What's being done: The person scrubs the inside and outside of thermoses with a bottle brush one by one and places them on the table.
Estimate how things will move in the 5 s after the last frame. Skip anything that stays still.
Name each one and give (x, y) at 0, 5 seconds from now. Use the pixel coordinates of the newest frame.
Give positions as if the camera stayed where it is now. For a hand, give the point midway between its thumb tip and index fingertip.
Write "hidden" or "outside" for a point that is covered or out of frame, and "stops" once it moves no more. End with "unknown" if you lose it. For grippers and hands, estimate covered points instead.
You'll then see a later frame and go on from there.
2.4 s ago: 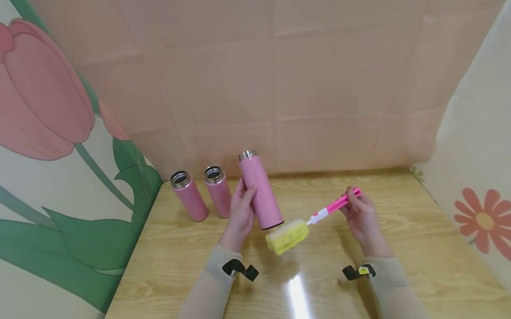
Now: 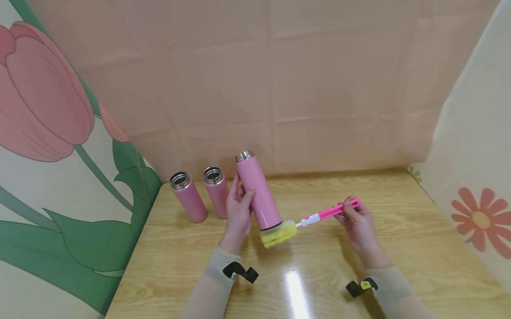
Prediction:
pink thermos: (259, 191) (317, 181)
left hand: (255, 179) (280, 194)

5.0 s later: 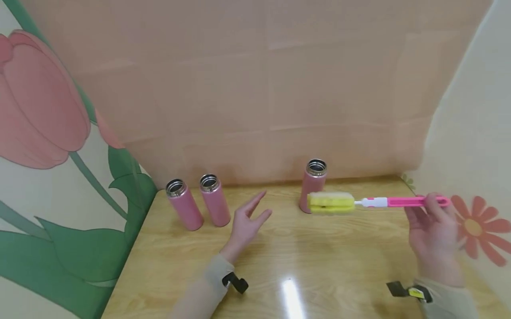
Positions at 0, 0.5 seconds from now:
left hand: (276, 200) (223, 205)

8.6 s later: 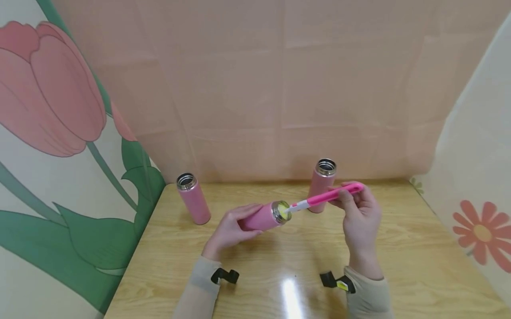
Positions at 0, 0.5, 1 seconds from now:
pink bottle brush with yellow sponge: (302, 205) (312, 203) (316, 203)
right hand: (350, 187) (364, 185) (369, 185)

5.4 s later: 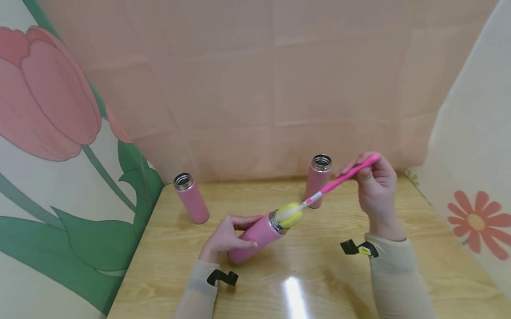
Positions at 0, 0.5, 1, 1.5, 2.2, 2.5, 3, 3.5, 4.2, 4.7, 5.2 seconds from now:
pink thermos: (256, 237) (255, 229) (260, 223) (264, 221) (259, 227) (260, 225) (259, 225) (259, 225) (256, 224) (259, 221) (259, 219)
pink bottle brush with yellow sponge: (318, 196) (308, 193) (298, 196) (279, 207) (283, 204) (289, 200) (294, 196) (302, 191) (309, 188) (307, 191) (295, 193)
left hand: (270, 230) (268, 224) (269, 222) (271, 222) (268, 220) stops
right hand: (368, 166) (354, 165) (337, 169) (308, 187) (319, 178) (329, 173) (336, 167) (345, 160) (355, 156) (353, 161) (336, 165)

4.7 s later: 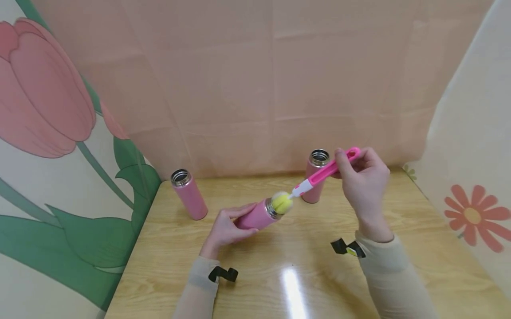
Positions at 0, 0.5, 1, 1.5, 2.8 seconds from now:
pink bottle brush with yellow sponge: (304, 187) (293, 189) (274, 204) (274, 203) (298, 184)
right hand: (351, 156) (334, 161) (301, 187) (304, 181) (338, 151)

